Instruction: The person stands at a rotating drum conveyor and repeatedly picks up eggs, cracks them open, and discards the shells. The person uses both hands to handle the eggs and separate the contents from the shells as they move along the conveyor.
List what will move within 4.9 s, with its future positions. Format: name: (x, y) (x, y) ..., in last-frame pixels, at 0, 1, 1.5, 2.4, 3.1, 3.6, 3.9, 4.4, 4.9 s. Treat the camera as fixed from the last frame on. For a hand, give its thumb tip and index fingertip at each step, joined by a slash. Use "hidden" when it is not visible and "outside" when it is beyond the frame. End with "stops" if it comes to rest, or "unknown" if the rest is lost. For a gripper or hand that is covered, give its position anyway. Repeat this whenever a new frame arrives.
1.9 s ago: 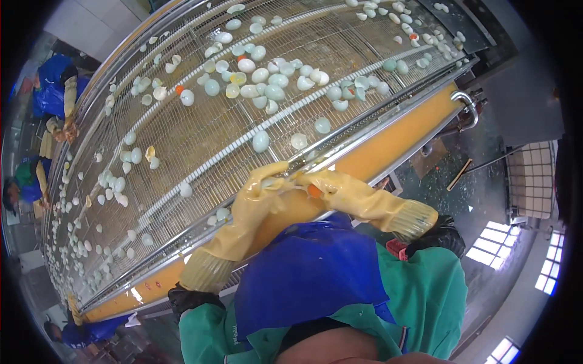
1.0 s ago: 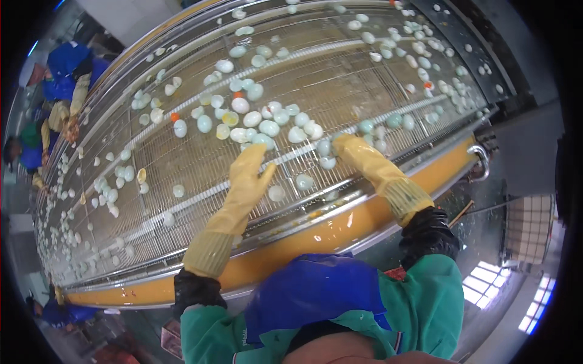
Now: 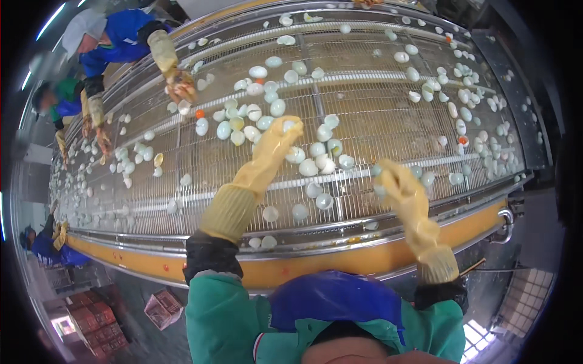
pale blue egg: (290, 126) (385, 242) (400, 144) hidden hidden hidden hidden hidden hidden
cracked white egg with yolk: (462, 141) (462, 141) (462, 141) (470, 145) (465, 217) (488, 219) (486, 220) hidden hidden
left hand: (301, 129)/(296, 122) (394, 249)/(397, 226) (409, 177)/(400, 155) (430, 149)/(429, 146) (459, 217)/(458, 210) (476, 214)/(476, 205) (491, 223)/(489, 215) (494, 212)/(492, 213) (493, 180)/(489, 175)
right hand: (380, 181)/(379, 167) (383, 265)/(380, 250) (465, 208)/(458, 194) (471, 147)/(466, 138) (477, 216)/(468, 210) (495, 204)/(485, 199) (492, 208)/(484, 200) (513, 168)/(517, 162) (497, 168)/(495, 163)

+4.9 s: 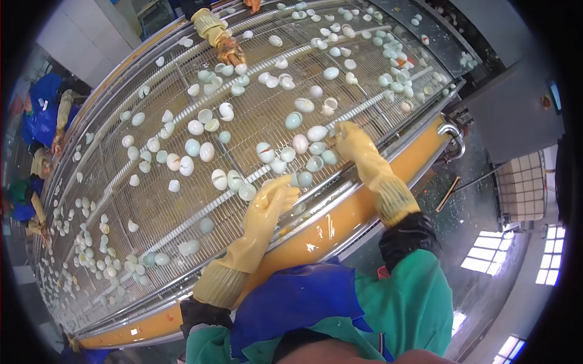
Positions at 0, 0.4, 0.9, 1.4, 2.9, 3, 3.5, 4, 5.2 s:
left hand: (283, 191)/(286, 179) (303, 205)/(306, 192) (269, 154)/(265, 141) (254, 133)/(250, 134) (279, 138)/(273, 130) (267, 124)/(261, 124) (385, 86)/(382, 83) (415, 134)/(413, 133) (436, 142)/(428, 145)
right hand: (334, 138)/(333, 130) (321, 186)/(314, 170) (290, 167)/(293, 163) (348, 175)/(344, 173) (401, 116)/(401, 111) (392, 113)/(392, 109) (405, 111)/(397, 108) (431, 126)/(423, 121) (445, 126)/(438, 118)

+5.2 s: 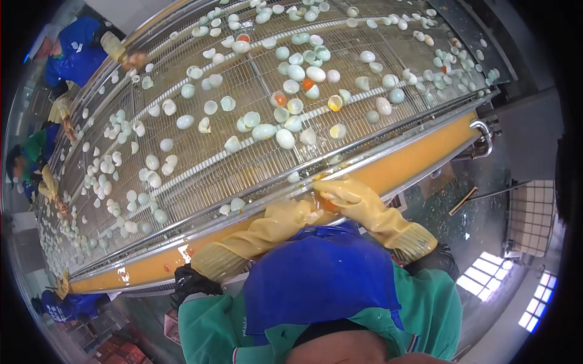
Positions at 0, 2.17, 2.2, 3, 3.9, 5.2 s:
eggshell half with yolk: (279, 99) (311, 77) (320, 80) hidden hidden hidden
left hand: (316, 217)/(307, 214) (327, 90)/(320, 81) (336, 90)/(327, 78) (379, 103)/(367, 99) (305, 53)/(296, 62) (467, 123)/(462, 115)
right hand: (331, 201)/(319, 186) (372, 136)/(370, 137) (372, 136)/(369, 136) (422, 132)/(414, 123) (445, 120)/(436, 114) (438, 75)/(434, 70)

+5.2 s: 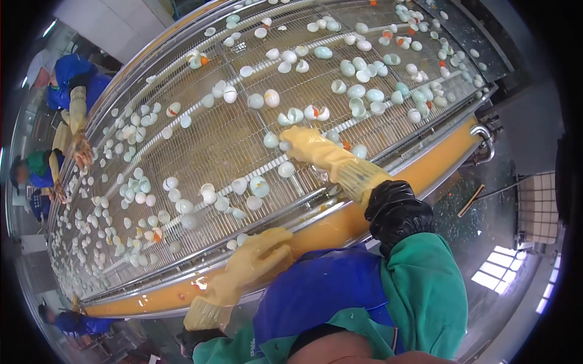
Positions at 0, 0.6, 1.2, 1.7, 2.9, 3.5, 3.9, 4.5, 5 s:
orange egg yolk: (442, 64) (442, 64) (442, 64) (442, 64) (442, 64) (442, 64) (442, 64) (447, 81) (452, 99)
cracked white egg: (414, 116) (414, 116) (414, 116) (414, 116) (414, 116) (414, 116) (414, 116) (399, 123) (438, 113)
left hand: (284, 250)/(288, 233) (293, 177)/(294, 169) (302, 168)/(303, 167) (359, 165)/(354, 164) (368, 140)/(366, 123) (446, 133)/(438, 141) (370, 53)/(353, 56) (399, 129)/(386, 122) (431, 113)/(428, 112)
right hand: (290, 153)/(287, 145) (382, 122)/(387, 106) (338, 123)/(332, 118) (420, 110)/(418, 108) (440, 137)/(430, 125) (423, 64)/(422, 64) (427, 71)/(425, 70) (400, 102)/(395, 101) (449, 103)/(445, 104)

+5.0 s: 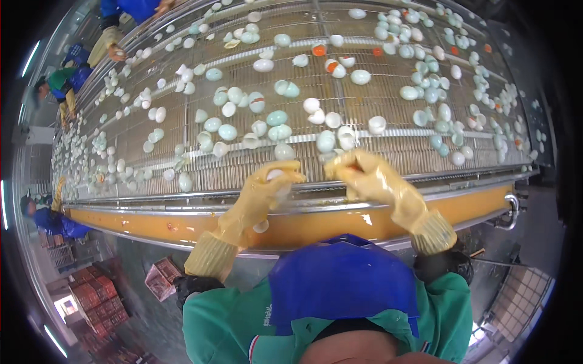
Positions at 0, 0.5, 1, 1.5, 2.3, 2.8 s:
orange egg yolk: (355, 167) (379, 210) hidden hidden hidden hidden
cracked white egg: (278, 182) (370, 201) (386, 208) hidden hidden hidden
orange egg yolk: (377, 52) (377, 52) (377, 52) (377, 52) (361, 51) hidden
left hand: (285, 175)/(295, 171) (379, 198)/(384, 183) (390, 196)/(387, 187) (371, 128)/(370, 107) (311, 51)/(306, 48) (344, 67)/(334, 63)
right hand: (337, 172)/(331, 170) (365, 223)/(370, 206) (430, 197)/(425, 181) (423, 146)/(423, 143) (368, 61)/(361, 58) (414, 76)/(404, 69)

